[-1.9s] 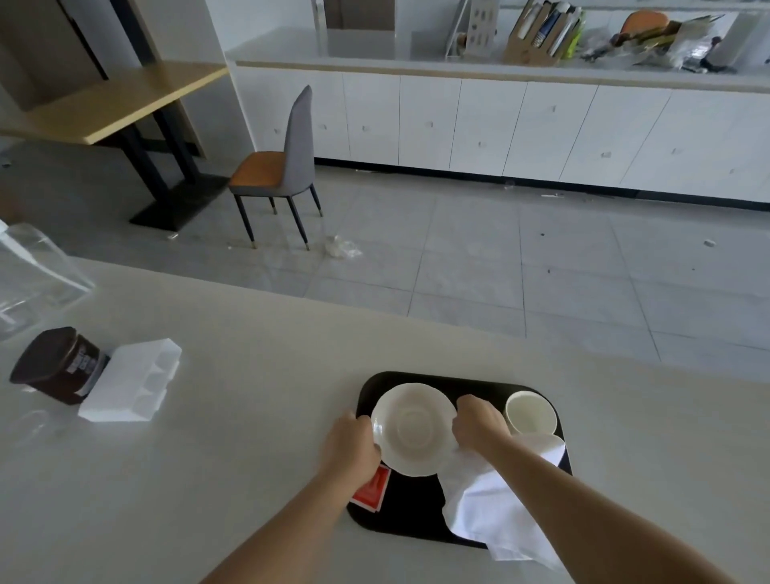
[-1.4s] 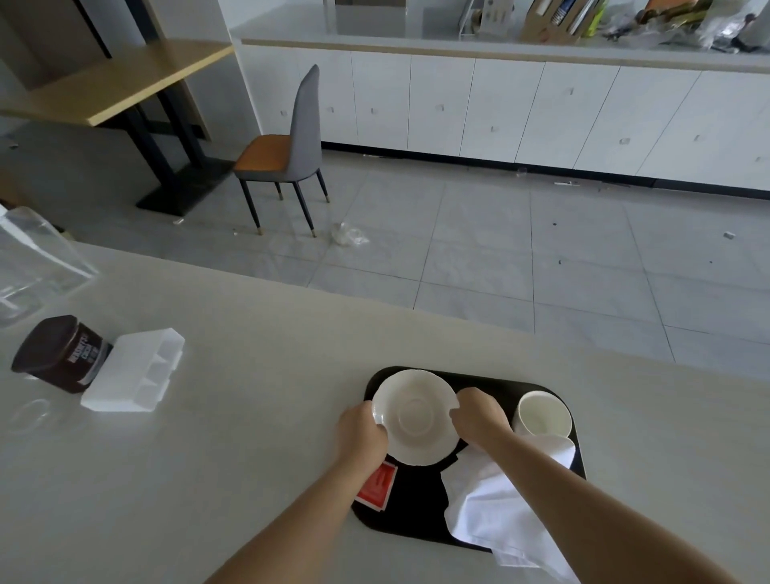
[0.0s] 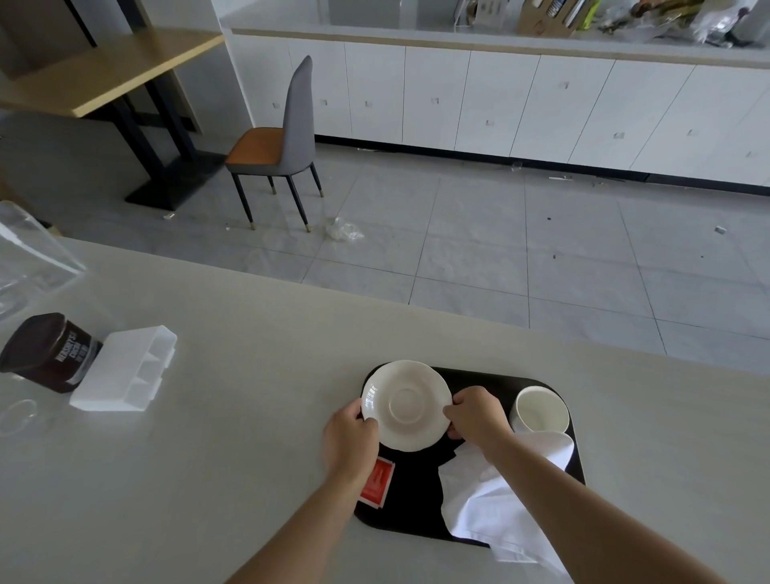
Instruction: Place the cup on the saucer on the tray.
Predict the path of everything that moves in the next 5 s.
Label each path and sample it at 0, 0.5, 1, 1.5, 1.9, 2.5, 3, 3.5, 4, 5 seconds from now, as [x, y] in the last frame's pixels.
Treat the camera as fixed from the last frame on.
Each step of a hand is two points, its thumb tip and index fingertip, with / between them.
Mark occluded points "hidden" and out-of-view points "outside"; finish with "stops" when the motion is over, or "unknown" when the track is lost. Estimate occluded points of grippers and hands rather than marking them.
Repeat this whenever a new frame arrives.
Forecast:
white cup: [540, 412] [540, 412] [540, 412] [540, 412] [540, 412] [540, 412] [540, 412] [540, 412] [542, 415] [432, 372]
white cloth napkin: [494, 501] [494, 501] [494, 501] [494, 501] [494, 501] [494, 501] [497, 500] [480, 511] [469, 510] [469, 510]
left hand: [364, 431]/[362, 428] [367, 431]/[370, 426] [366, 432]/[369, 428] [364, 445]/[372, 433] [373, 457]/[375, 425] [374, 458]/[372, 425] [441, 532]/[467, 495] [423, 512]/[444, 478] [408, 487]/[410, 461] [364, 468]/[359, 454]
right hand: [454, 416]/[455, 422] [455, 418]/[449, 422] [460, 422]/[449, 426] [469, 410]/[475, 422] [601, 435]/[589, 440] [564, 474]/[572, 486] [545, 466]/[554, 479] [541, 452]/[554, 472] [547, 449]/[561, 473] [443, 399]/[454, 420]

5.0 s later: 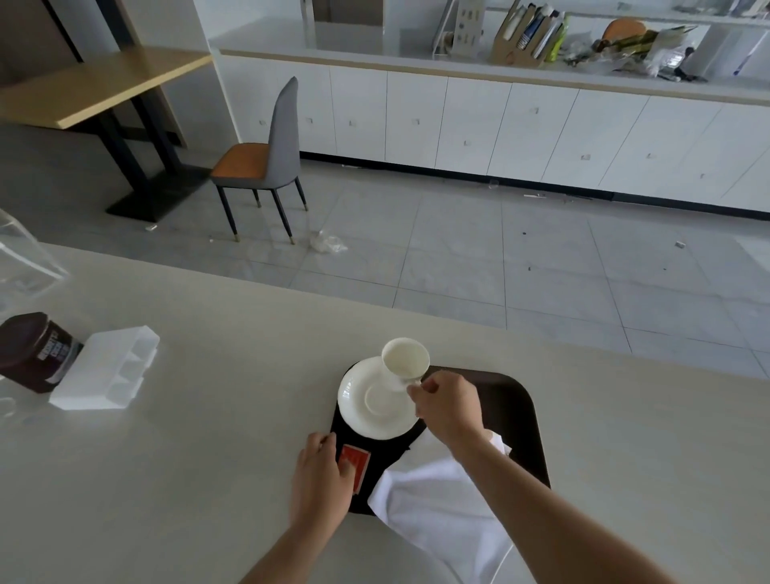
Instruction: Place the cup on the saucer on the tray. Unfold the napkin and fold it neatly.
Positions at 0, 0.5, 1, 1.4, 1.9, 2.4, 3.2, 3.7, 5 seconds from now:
white cup: [404, 364] [382, 384] stops
white cloth napkin: [439, 501] [439, 501] [439, 501] [439, 501] [439, 501] [457, 499] outside outside outside
left hand: [340, 457]/[337, 445] [340, 455]/[339, 447] [337, 453]/[338, 445] [338, 457]/[338, 444] [388, 474]/[382, 445] [413, 463]/[419, 467] outside [647, 563]/outside [705, 559]/[660, 525]
right hand: [414, 387]/[424, 407] [387, 408]/[394, 423] [379, 415]/[387, 433] [370, 412]/[389, 413] [473, 427]/[480, 427] [485, 472]/[486, 464] outside outside outside

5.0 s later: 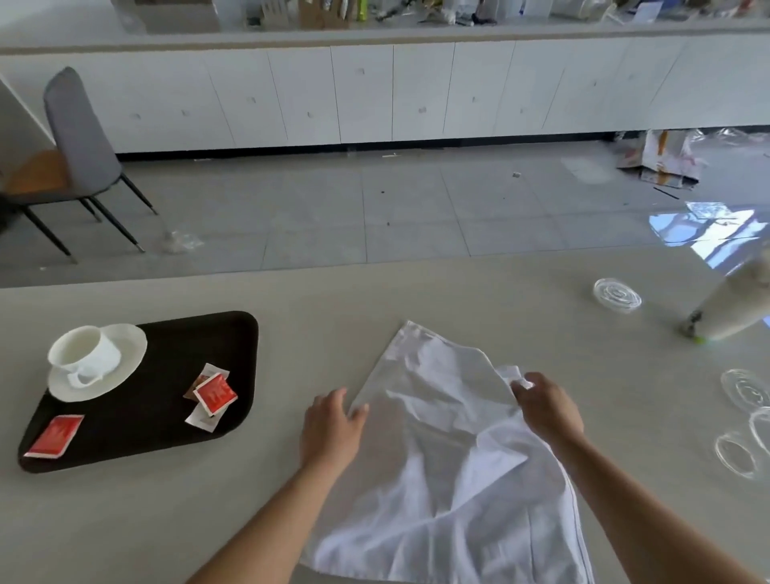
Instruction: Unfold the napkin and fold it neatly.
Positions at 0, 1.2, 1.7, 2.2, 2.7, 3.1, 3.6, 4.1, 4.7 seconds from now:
white cloth napkin: [448, 470] [406, 437] [390, 418] [390, 418] [390, 418] [390, 418] [390, 418] [388, 419] [392, 425]
left hand: [360, 406]/[342, 393] [356, 417]/[335, 377] [360, 394]/[340, 359] [347, 368]/[325, 333] [350, 415]/[336, 374] [339, 441]/[325, 402] outside/[267, 575] [249, 563]/[251, 568] [252, 554]/[261, 546]
right hand: [514, 384]/[522, 378] [453, 316]/[457, 308] [461, 406]/[469, 368] [421, 348]/[437, 316] [425, 410]/[434, 366] [442, 424]/[456, 384] [512, 539]/[516, 514] [535, 536]/[538, 541] [547, 512]/[545, 508]

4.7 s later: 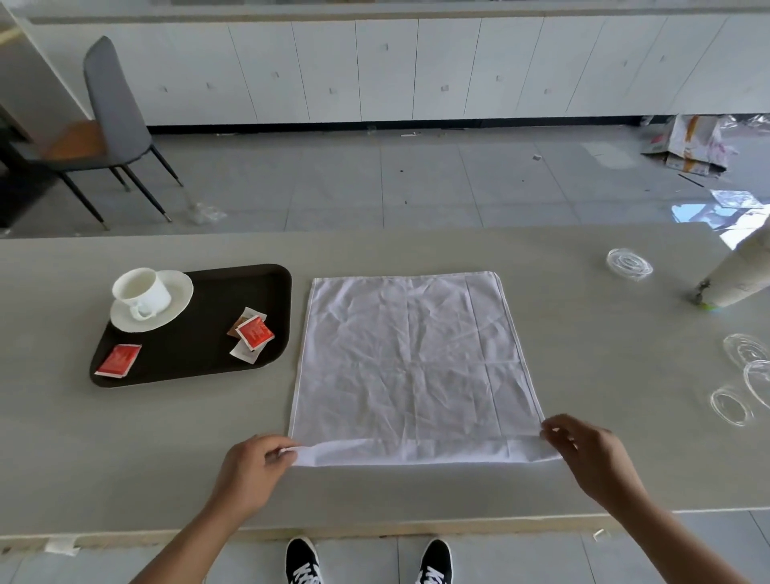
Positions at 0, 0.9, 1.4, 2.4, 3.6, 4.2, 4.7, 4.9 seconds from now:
white cloth napkin: [411, 367] [420, 385] [414, 370] [412, 349] stops
left hand: [291, 459]/[299, 453] [289, 410]/[291, 411] [297, 337]/[298, 338] [319, 289]/[316, 296] [370, 324]/[356, 298] [377, 358]/[361, 341] [348, 365]/[329, 362] [335, 398]/[317, 376]
right hand: [550, 440]/[548, 436] [568, 417]/[564, 416] [524, 321]/[522, 321] [504, 290]/[501, 289] [462, 340]/[485, 317] [420, 367]/[438, 337] [486, 371]/[511, 342] [492, 382]/[518, 350]

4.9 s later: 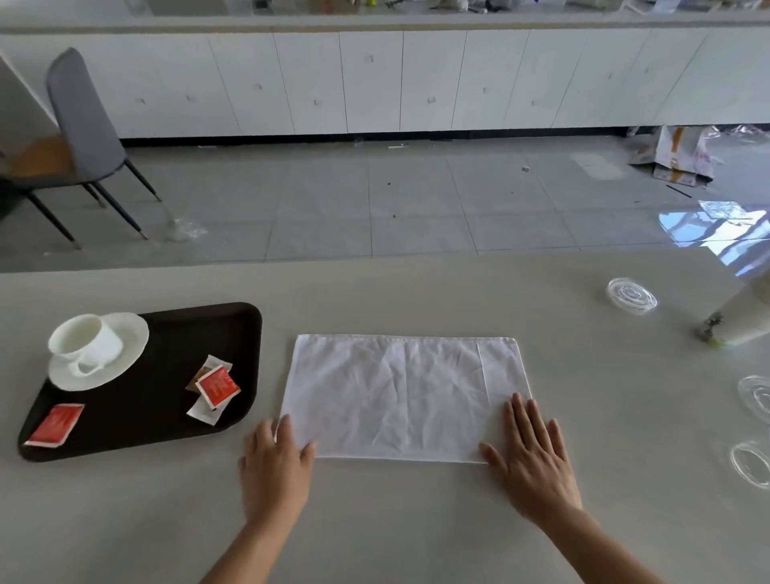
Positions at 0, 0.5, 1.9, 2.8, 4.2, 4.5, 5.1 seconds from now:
white cloth napkin: [405, 397] [413, 411] [444, 421] [477, 415] stops
left hand: [309, 464]/[288, 437] [284, 463]/[286, 467] [385, 431]/[389, 417] [545, 460]/[562, 455] [473, 405]/[447, 360] [469, 455]/[438, 408] [410, 508]/[426, 497]
right hand: [488, 443]/[516, 402] [500, 463]/[527, 417] [363, 360]/[372, 359] [522, 372]/[523, 380] [507, 424]/[526, 382] [517, 446]/[540, 402] [554, 476]/[561, 468]

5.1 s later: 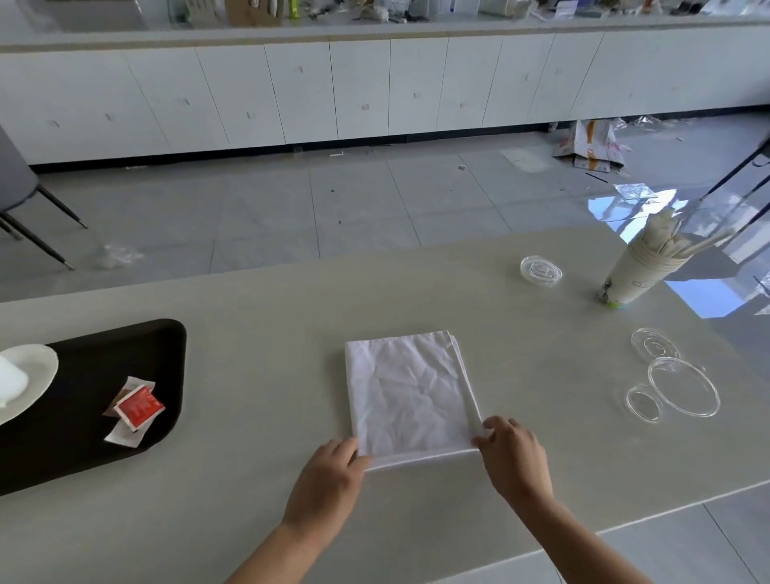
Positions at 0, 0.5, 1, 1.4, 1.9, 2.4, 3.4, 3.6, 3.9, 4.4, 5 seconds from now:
white cloth napkin: [410, 397] [407, 408] [397, 439] [407, 439] [406, 426] stops
left hand: [344, 495]/[358, 482] [339, 480]/[347, 482] [343, 476]/[342, 446] [339, 460]/[341, 441] [343, 433]/[343, 407] [343, 442]/[342, 427] [380, 437]/[357, 405] [377, 436]/[357, 404] [375, 443]/[357, 404] [363, 442]/[342, 402] [355, 436]/[344, 462]
right hand: [478, 442]/[485, 434] [460, 475]/[464, 444] [472, 456]/[472, 464] [459, 407]/[462, 420] [459, 394]/[457, 402] [454, 393]/[455, 399] [381, 435]/[395, 394] [387, 441]/[408, 397] [399, 436]/[428, 396] [421, 432]/[442, 388] [428, 449]/[451, 406]

